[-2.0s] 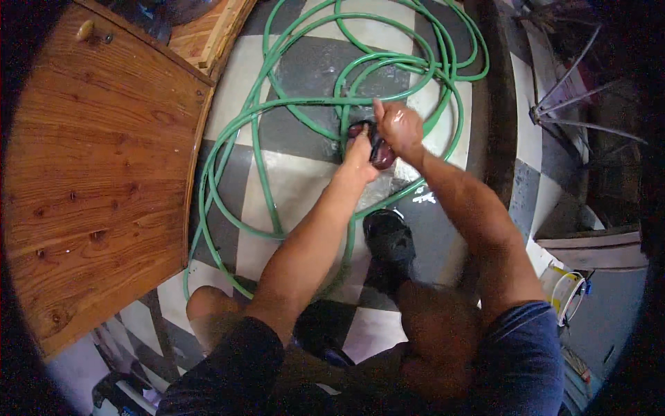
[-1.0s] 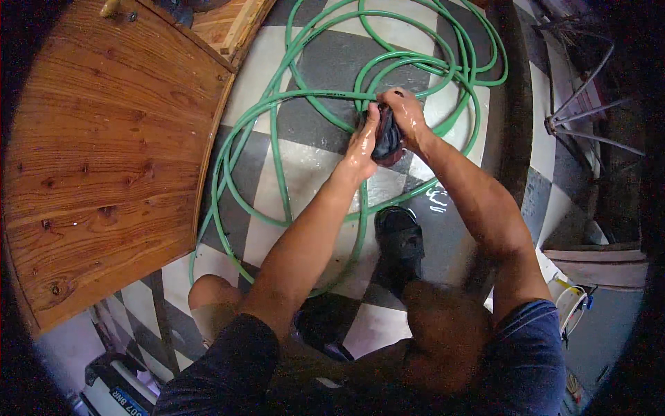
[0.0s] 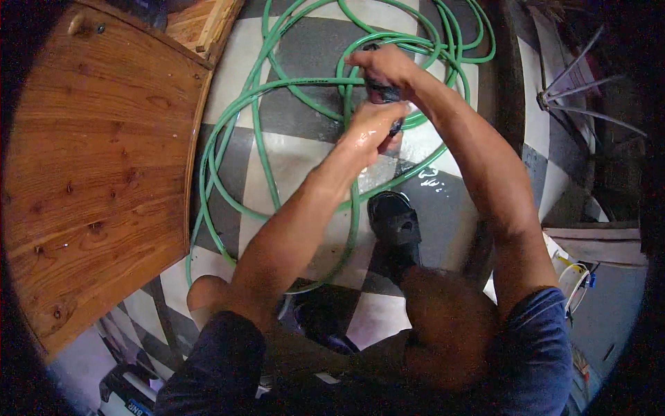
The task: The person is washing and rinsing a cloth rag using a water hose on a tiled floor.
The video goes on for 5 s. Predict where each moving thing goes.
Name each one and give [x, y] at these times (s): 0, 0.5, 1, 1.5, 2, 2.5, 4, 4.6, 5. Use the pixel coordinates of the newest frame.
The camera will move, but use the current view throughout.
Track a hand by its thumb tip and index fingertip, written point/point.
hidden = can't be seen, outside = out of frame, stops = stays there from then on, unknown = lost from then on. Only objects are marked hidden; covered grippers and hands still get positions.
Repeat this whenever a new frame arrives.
maroon and black cloth rag: [386, 98] [365, 123] [364, 115] [375, 110] [366, 116] [409, 120] [337, 99] [351, 55] [351, 84]
green water hose: [320, 81] [320, 81] [320, 81] [320, 81] [320, 81] [273, 83] [224, 140] [227, 145] [231, 149]
left hand: [397, 105]/[396, 116] [378, 134]/[376, 138] [339, 124]/[365, 135] [400, 128]/[398, 138] [358, 133]/[347, 124] [214, 150]/[200, 135] [224, 171]/[212, 167] [230, 168]/[220, 168] [235, 169]/[225, 165]
right hand: [346, 58]/[361, 72] [352, 81]/[357, 94] [398, 61]/[328, 74] [345, 76]/[363, 94] [351, 87]/[361, 88] [403, 89]/[416, 104] [339, 95]/[335, 93] outside [360, 44]/[356, 31]

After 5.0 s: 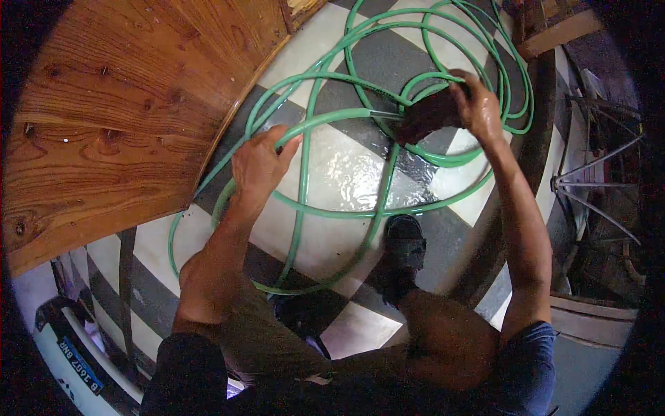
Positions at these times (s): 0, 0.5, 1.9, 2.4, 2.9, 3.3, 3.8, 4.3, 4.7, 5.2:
maroon and black cloth rag: [432, 113] [482, 88] [383, 141] [444, 106] [422, 141] [419, 139] [422, 147] [418, 151] [423, 164] [428, 169]
green water hose: [322, 119] [320, 116] [333, 122] [346, 129] [338, 127] [323, 107] [322, 106] [316, 110] [330, 116] [341, 121]
left hand: [299, 139]/[287, 131] [295, 137]/[283, 131] [290, 146]/[280, 137] [301, 146]/[288, 137] [297, 145]/[284, 137] [282, 135]/[265, 127] [279, 140]/[262, 131] [276, 141]/[262, 133] [287, 144]/[274, 135] [297, 145]/[284, 138]
right hand: [456, 86]/[456, 73] [529, 62]/[536, 53] [412, 129]/[411, 128] [481, 76]/[460, 68] [454, 159]/[457, 154] [423, 133]/[435, 115] [429, 113]/[428, 104] [416, 130]/[417, 125] [397, 138]/[410, 108] [409, 145]/[413, 114]

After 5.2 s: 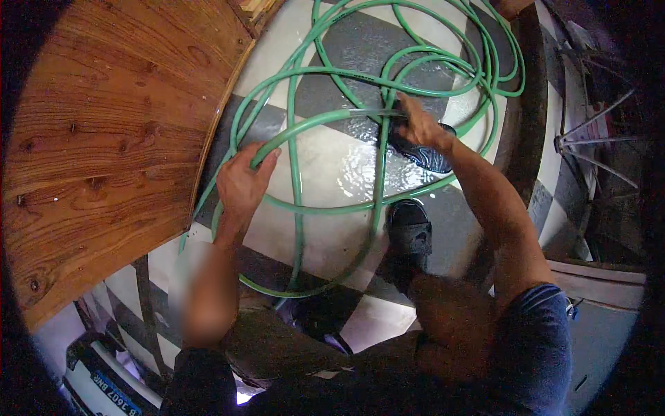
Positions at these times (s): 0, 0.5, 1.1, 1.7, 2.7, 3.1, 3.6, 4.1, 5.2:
maroon and black cloth rag: [421, 150] [420, 145] [418, 94] [421, 127] [420, 118] [414, 116] [413, 124] [414, 131] [409, 127]
green water hose: [306, 125] [309, 130] [307, 125] [303, 133] [306, 129] [311, 130] [311, 130] [320, 132] [308, 132]
left hand: [275, 154]/[262, 148] [279, 157]/[269, 151] [279, 153]/[266, 148] [274, 161]/[262, 155] [276, 157]/[262, 150] [282, 157]/[270, 150] [280, 157]/[268, 151] [292, 157]/[279, 150] [283, 159]/[270, 152]
right hand: [398, 129]/[395, 96] [401, 107]/[404, 100] [442, 54]/[435, 51] [394, 137]/[396, 101] [416, 129]/[422, 109] [411, 110]/[408, 96] [411, 136]/[415, 116] [408, 115]/[404, 104] [409, 123]/[414, 115]

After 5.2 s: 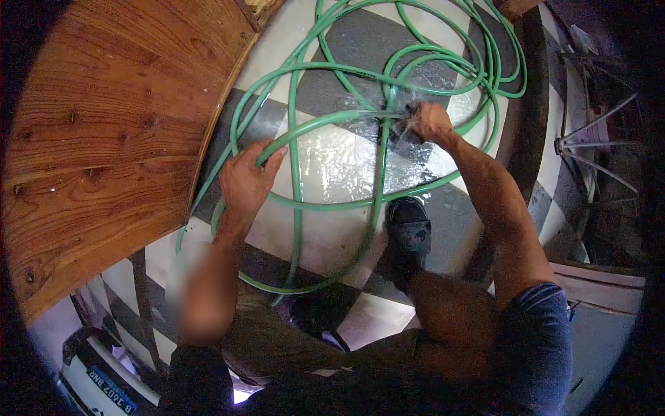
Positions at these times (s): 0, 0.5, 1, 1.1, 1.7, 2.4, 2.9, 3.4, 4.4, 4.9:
maroon and black cloth rag: [412, 124] [408, 135] [421, 115] [420, 117] [420, 115] [427, 122] [437, 134] [428, 122] [418, 130] [428, 127]
green water hose: [312, 124] [316, 122] [317, 122] [318, 122] [320, 123] [315, 123] [314, 123] [334, 123] [321, 111] [302, 119]
left hand: [285, 150]/[272, 143] [285, 150]/[273, 143] [286, 150]/[273, 143] [288, 149]/[274, 141] [291, 148]/[278, 141] [284, 150]/[272, 142] [284, 151]/[272, 143] [303, 147]/[289, 138] [288, 141]/[272, 132] [274, 148]/[259, 141]
right hand: [412, 120]/[417, 112] [405, 147]/[404, 109] [419, 104]/[429, 97] [420, 102]/[425, 92] [424, 88]/[427, 94] [425, 109]/[430, 103] [431, 140]/[429, 118] [426, 114]/[430, 103] [412, 128]/[417, 97] [420, 117]/[427, 113]

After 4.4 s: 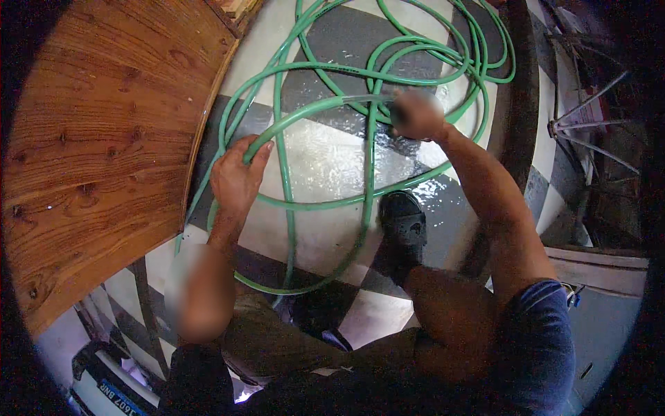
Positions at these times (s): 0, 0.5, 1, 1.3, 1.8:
maroon and black cloth rag: [403, 123] [414, 119] [380, 95] [380, 82] [406, 93]
green water hose: [299, 113] [281, 123] [296, 109] [282, 116] [285, 110]
left hand: [269, 147]/[254, 139] [256, 155]/[242, 149] [269, 146]/[255, 140] [260, 148]/[245, 143] [260, 145]/[245, 142]
right hand: [397, 121]/[399, 90] [405, 110]/[412, 104] [385, 90]/[388, 86] [380, 63]/[379, 62] [415, 71]/[416, 71]

